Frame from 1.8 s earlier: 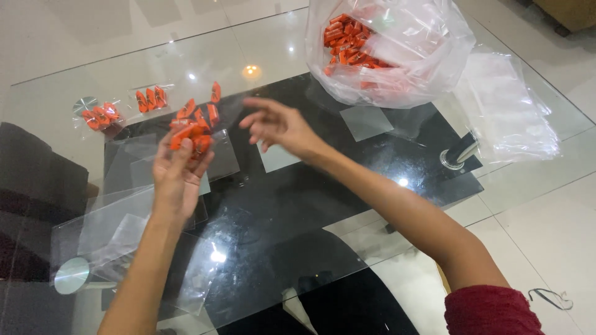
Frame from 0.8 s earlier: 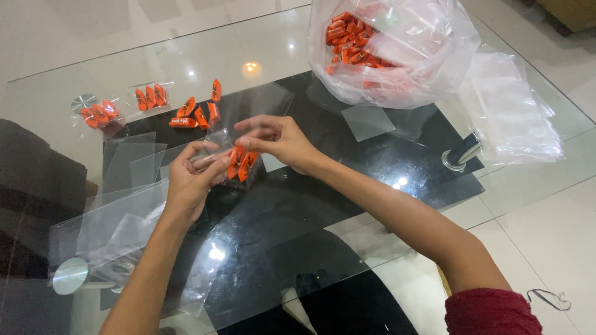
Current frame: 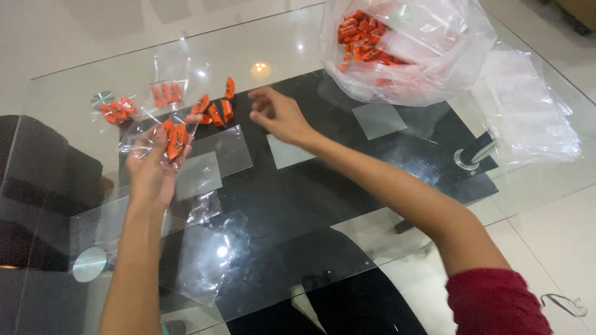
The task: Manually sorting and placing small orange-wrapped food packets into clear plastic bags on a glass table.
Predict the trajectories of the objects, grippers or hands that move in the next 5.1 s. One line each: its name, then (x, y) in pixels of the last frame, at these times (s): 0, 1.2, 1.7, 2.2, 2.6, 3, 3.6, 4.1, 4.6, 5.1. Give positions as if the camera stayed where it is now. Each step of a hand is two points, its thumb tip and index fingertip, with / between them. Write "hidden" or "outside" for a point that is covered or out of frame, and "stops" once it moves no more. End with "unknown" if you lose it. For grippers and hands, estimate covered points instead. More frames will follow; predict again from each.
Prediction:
clear plastic bag with orange packets: (173, 126) (227, 145) (230, 145) (235, 141) (236, 141) (233, 138) (244, 148) (252, 151) (260, 160) (241, 136)
small orange packet: (229, 87) (299, 89) (290, 101) (293, 109) (294, 103) (306, 88) (282, 127) (286, 133) (259, 154) (229, 136)
left hand: (160, 131)/(159, 127) (204, 139)/(213, 135) (202, 136)/(213, 135) (202, 138)/(215, 137) (207, 142)/(215, 137) (204, 138)/(215, 140) (221, 150)/(230, 140) (240, 158)/(244, 145) (247, 163)/(251, 149) (224, 145)/(221, 131)
right hand: (250, 115)/(250, 96) (296, 90)/(294, 76) (287, 104)/(289, 88) (285, 106)/(288, 92) (289, 107)/(287, 96) (312, 86)/(304, 81) (287, 124)/(284, 115) (291, 126)/(284, 121) (294, 155)/(274, 144) (302, 87)/(292, 82)

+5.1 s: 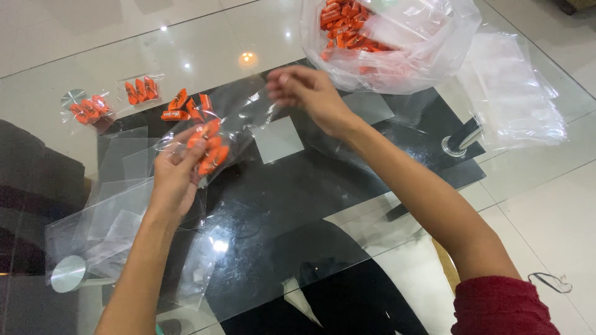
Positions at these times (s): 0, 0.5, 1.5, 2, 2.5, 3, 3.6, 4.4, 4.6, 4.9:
clear plastic bag with orange packets: (219, 132) (234, 122) (234, 145) (232, 144) (235, 145) (228, 138) (229, 147) (235, 136) stops
small orange packet: (204, 133) (219, 125) (227, 162) (225, 162) (229, 161) (223, 156) (226, 168) (228, 155) stops
left hand: (201, 142)/(198, 127) (196, 139)/(196, 112) (219, 144)/(212, 135) (212, 144)/(197, 136) (223, 145)/(213, 130) (212, 137)/(199, 122) (229, 152)/(209, 128) (226, 144)/(223, 130) (221, 145)/(218, 132) (219, 145)/(214, 132)
right hand: (280, 78)/(269, 73) (241, 107)/(235, 100) (238, 134)/(227, 121) (239, 135)/(234, 119) (240, 140)/(233, 121) (239, 128)/(236, 126) (234, 141)/(232, 129) (240, 123)/(238, 116) (240, 124)/(238, 116) (236, 129)/(235, 116)

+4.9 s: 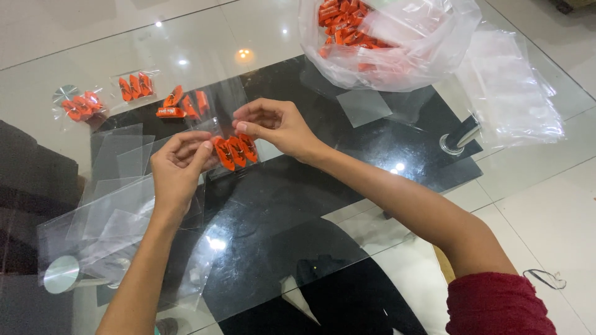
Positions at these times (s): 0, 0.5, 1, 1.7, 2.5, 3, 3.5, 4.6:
clear plastic bag with orange packets: (230, 137) (232, 142) (238, 142) (225, 133) (211, 138) (214, 125) (210, 124) (163, 106)
small orange packet: (223, 154) (225, 159) (231, 159) (221, 150) (207, 150) (210, 132) (203, 128) (153, 114)
left hand: (216, 144)/(210, 131) (223, 146)/(207, 127) (200, 135)/(191, 125) (194, 129)/(189, 127) (164, 126)/(166, 129) (220, 147)/(193, 122) (213, 142)/(189, 125) (159, 131)/(127, 119)
right hand: (234, 127)/(232, 114) (236, 133)/(234, 118) (242, 117)/(239, 101) (239, 117)/(234, 103) (238, 148)/(230, 128) (240, 129)/(239, 123) (238, 137)/(235, 127) (243, 128)/(236, 123)

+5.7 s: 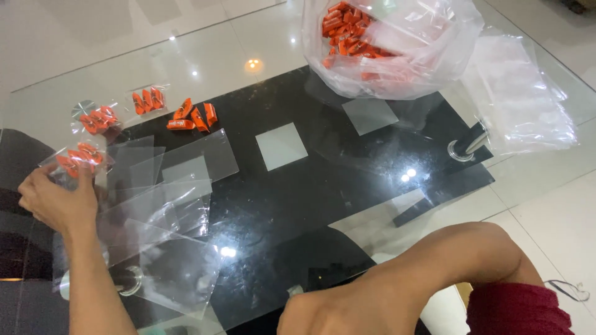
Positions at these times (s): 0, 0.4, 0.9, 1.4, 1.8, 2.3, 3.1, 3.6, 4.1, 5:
clear plastic bag: (191, 163) (191, 163) (205, 160) (213, 156) (217, 156) (223, 165) (219, 160) (218, 157) (222, 173) (207, 127)
left hand: (84, 165)/(54, 167) (156, 169)/(135, 160) (165, 149)/(162, 145) (192, 150)/(186, 138) (169, 140)/(160, 136) (183, 145)/(173, 133) (219, 164)/(193, 134) (214, 160)/(196, 135) (215, 186)/(200, 145) (167, 146)/(152, 139)
right hand: outside/(295, 328) outside/(320, 317) (228, 121)/(238, 130) (233, 145)/(231, 142) (232, 137)/(232, 138) (227, 148)/(219, 145) (223, 149)/(224, 142) (222, 148)/(223, 143) (232, 133)/(233, 127) (249, 114)/(254, 113)

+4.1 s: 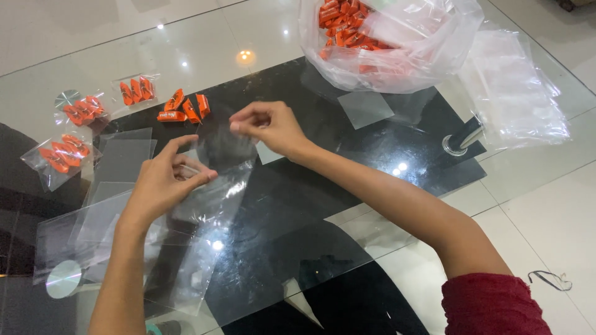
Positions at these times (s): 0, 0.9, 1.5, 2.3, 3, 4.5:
clear plastic bag: (219, 167) (204, 120) (195, 127) (191, 156) (170, 147) (184, 150)
small orange packet: (203, 105) (203, 105) (203, 105) (203, 105) (203, 105) (230, 127)
left hand: (212, 180)/(196, 138) (162, 139)/(146, 132) (173, 141)/(115, 107) (217, 173)/(209, 125) (180, 162)/(162, 121) (202, 169)/(179, 126)
right hand: (230, 127)/(231, 120) (248, 107)/(253, 106) (240, 119)/(238, 114) (218, 171)/(202, 166) (230, 128)/(224, 113) (234, 122)/(231, 109)

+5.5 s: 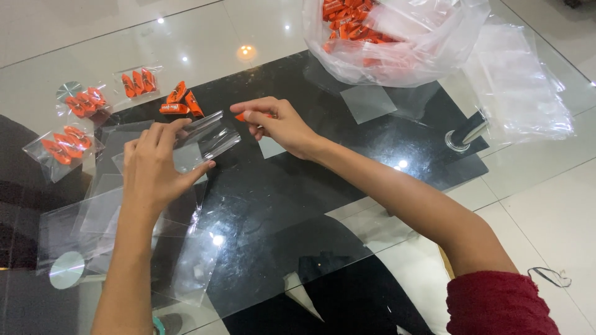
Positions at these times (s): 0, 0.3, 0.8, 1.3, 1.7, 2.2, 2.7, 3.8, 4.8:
clear plastic bag: (189, 146) (187, 146) (188, 146) (191, 149) (196, 149) (190, 141) (190, 133) (226, 114) (194, 118)
small orange packet: (244, 116) (240, 117) (230, 133) (222, 148) (206, 153) (196, 155) (194, 149) (229, 121) (199, 133)
left hand: (209, 164)/(189, 122) (207, 164)/(187, 122) (209, 163)/(188, 121) (212, 168)/(195, 124) (216, 167)/(198, 124) (216, 158)/(189, 116) (218, 143)/(178, 109) (212, 140)/(186, 115) (177, 128)/(185, 122)
right hand: (247, 111)/(234, 110) (243, 119)/(233, 103) (239, 128)/(232, 117) (232, 143)/(229, 133) (232, 122)/(218, 139) (226, 139)/(213, 125) (221, 145)/(230, 93) (242, 101)/(245, 88) (250, 94)/(249, 76)

